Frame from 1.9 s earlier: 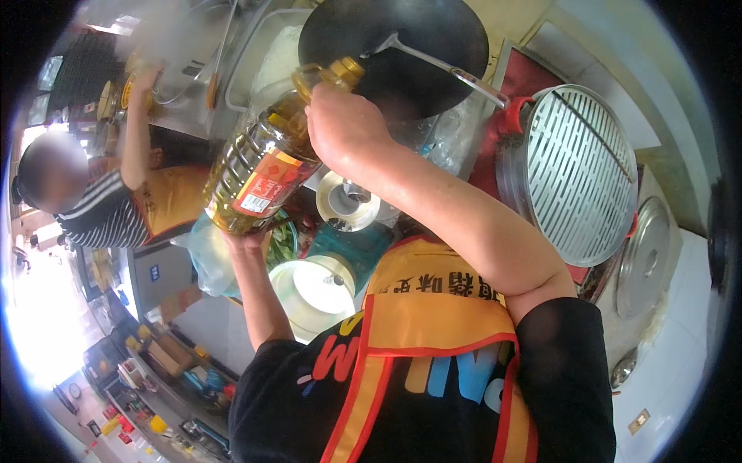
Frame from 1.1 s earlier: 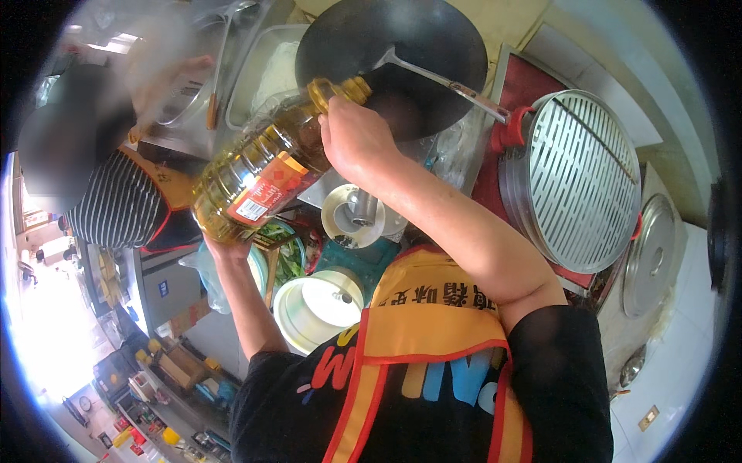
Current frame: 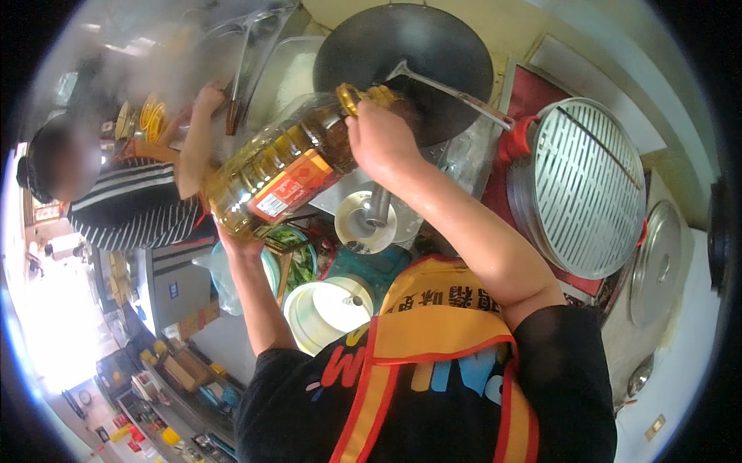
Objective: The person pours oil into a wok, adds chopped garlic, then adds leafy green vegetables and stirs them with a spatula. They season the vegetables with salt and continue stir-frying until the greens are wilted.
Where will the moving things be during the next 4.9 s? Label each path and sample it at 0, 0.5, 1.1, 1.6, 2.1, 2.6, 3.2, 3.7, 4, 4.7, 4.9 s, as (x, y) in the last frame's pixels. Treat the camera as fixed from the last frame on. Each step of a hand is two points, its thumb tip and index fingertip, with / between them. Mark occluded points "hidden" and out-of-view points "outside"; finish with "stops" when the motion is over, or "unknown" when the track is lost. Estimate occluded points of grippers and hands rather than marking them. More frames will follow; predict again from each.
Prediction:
large plastic cooking oil bottle: (292, 162) (295, 175) (339, 261) (521, 327) (522, 327) (539, 305) (533, 297) (538, 320) (537, 339) (530, 340) (537, 320)
left hand: (217, 197)/(238, 177) (244, 212)/(273, 187) (301, 296)/(322, 259) (441, 300)/(468, 276) (524, 313)/(520, 271) (548, 302)/(545, 269) (549, 308)/(550, 269) (553, 309)/(553, 276) (539, 330)/(554, 300) (505, 352)/(522, 328) (505, 351)/(517, 333)
right hand: (349, 120)/(362, 123) (306, 131)/(318, 127) (312, 461)/(315, 438) (491, 431)/(486, 420) (530, 328)/(526, 320) (580, 284)/(577, 267) (552, 259)/(544, 243) (551, 293)/(554, 262) (548, 330)/(546, 316) (537, 338)/(534, 343) (542, 320)/(536, 328)

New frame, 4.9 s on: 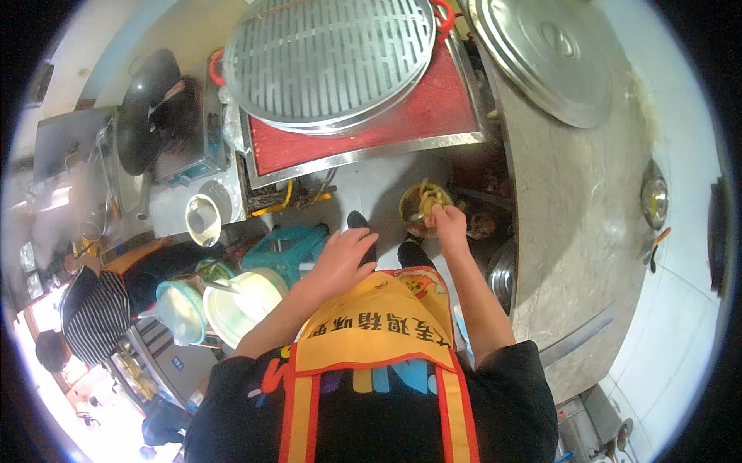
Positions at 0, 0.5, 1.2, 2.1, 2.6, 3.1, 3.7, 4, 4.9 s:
large plastic cooking oil bottle: (424, 208) (467, 165) (468, 166) hidden hidden hidden hidden hidden hidden
long metal spatula: (166, 96) (166, 96) (166, 96) (162, 104) (170, 81) (172, 91) (175, 96) (174, 100) (170, 105)
left hand: (372, 266)/(374, 236) (370, 276)/(370, 254) (364, 268)/(360, 253) (195, 192)/(194, 189) (202, 178)/(205, 181) (201, 176)/(204, 180) (200, 175)/(204, 178) (198, 172)/(204, 179) (193, 172)/(197, 176)
right hand: (435, 205)/(433, 218) (476, 166)/(473, 164) (461, 167)/(455, 167) (192, 90)/(167, 82) (196, 69)/(193, 61) (201, 66)/(191, 63) (213, 73)/(199, 69) (206, 87)/(204, 74) (198, 98)/(207, 84)

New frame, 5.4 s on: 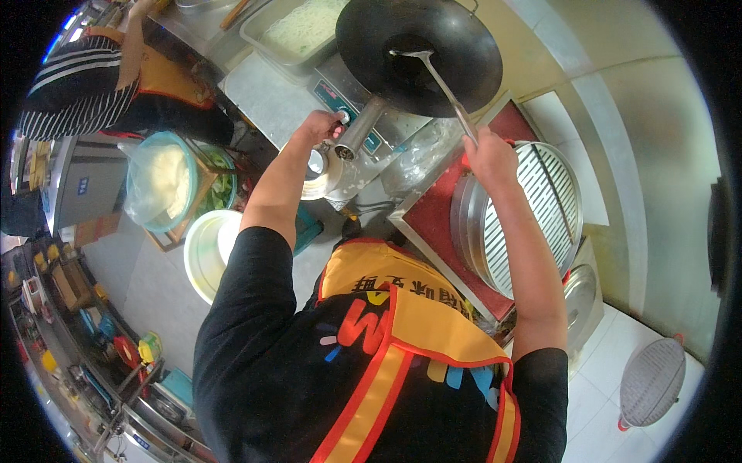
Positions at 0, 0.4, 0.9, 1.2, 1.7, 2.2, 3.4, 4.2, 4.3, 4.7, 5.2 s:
long metal spatula: (444, 87) (445, 86) (455, 89) (480, 111) (485, 138) (482, 144) (502, 165) (502, 165) hidden hidden hidden
gas stove knob: (342, 117) (341, 118) (339, 117) (341, 117) (338, 117) hidden (375, 134) (318, 106) (316, 104) stops
left hand: (344, 113)/(342, 122) (345, 114)/(341, 124) (342, 114)/(336, 125) (343, 112)/(339, 123) (341, 115)/(332, 126) (342, 115)/(334, 125) (405, 196)/(388, 202) (319, 114)/(314, 107) (316, 113)/(311, 105) (325, 106)/(309, 103) (317, 110)/(313, 107)
right hand: (468, 137)/(481, 138) (467, 136)/(480, 137) (473, 135)/(487, 139) (505, 173)/(518, 179) (510, 200)/(520, 198) (503, 206)/(511, 199) (477, 259)/(472, 263) (386, 236)/(394, 216) (385, 232)/(392, 213) (381, 212)/(389, 193) (370, 202)/(376, 185)

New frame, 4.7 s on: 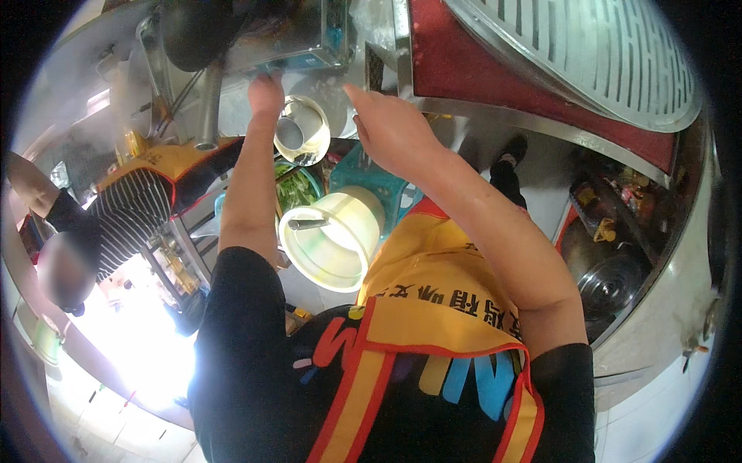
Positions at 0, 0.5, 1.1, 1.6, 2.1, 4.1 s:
right hand: (363, 120)/(354, 91) (350, 118)/(344, 94) (353, 116)/(351, 103) (357, 117)/(352, 97) (357, 117)/(353, 98) (372, 119)/(368, 98)

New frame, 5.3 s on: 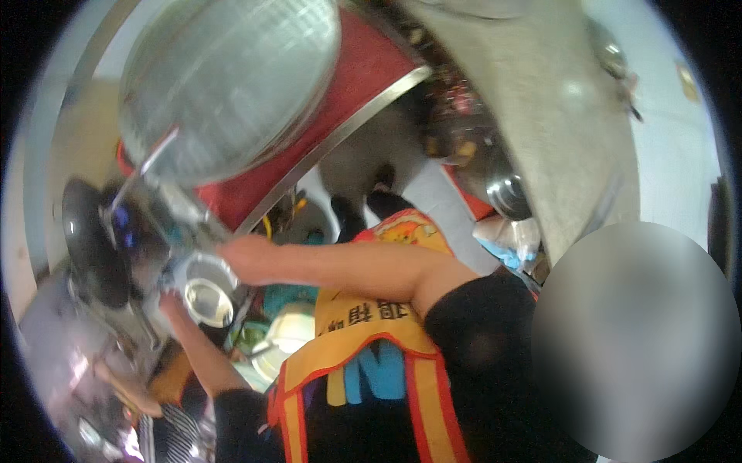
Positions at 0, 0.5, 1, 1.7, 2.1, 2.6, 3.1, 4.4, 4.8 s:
steel bowl of chopped garlic: hidden (577, 337) (577, 337) (577, 337) (570, 321) (539, 398) (525, 426) (493, 459) outside
left hand: (172, 287)/(169, 283) (334, 114)/(370, 111) (555, 270)/(555, 279) (574, 328)/(567, 311) (568, 302)/(572, 293) (544, 380)/(546, 378) (529, 415)/(528, 413) (499, 451)/(495, 449) (462, 462)/(458, 460)
right hand: (232, 268)/(229, 262) (316, 140)/(318, 104) (550, 245)/(572, 226) (539, 355)/(533, 355) (523, 377)/(524, 373) (522, 409)/(521, 402) (513, 424)/(515, 420) (431, 447)/(428, 452) (411, 462)/outside

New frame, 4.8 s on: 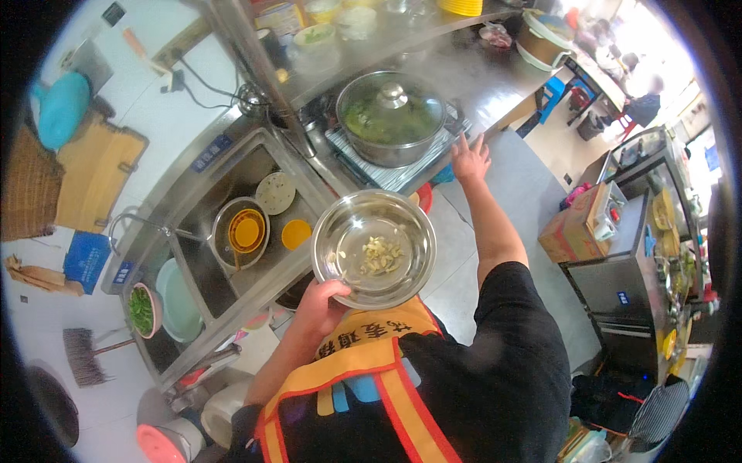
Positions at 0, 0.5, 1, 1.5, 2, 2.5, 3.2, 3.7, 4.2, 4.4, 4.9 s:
steel bowl of chopped garlic: (373, 249) (376, 207) (226, 305) (180, 416) (166, 435) outside outside hidden hidden hidden hidden
pink colander of leafy greens: (144, 310) (144, 310) (144, 310) (144, 310) (156, 298) (154, 322) outside outside outside outside hidden
left hand: (341, 289)/(349, 265) (342, 258)/(344, 240) (250, 344)/(251, 329) (219, 425)/(217, 412) (209, 444)/(207, 439) outside outside outside outside unknown
right hand: (453, 147)/(462, 133) (460, 140)/(469, 128) (334, 282)/(344, 281) (205, 317)/(202, 314) (181, 301)/(174, 292) (182, 314)/(182, 306) outside outside outside outside unknown

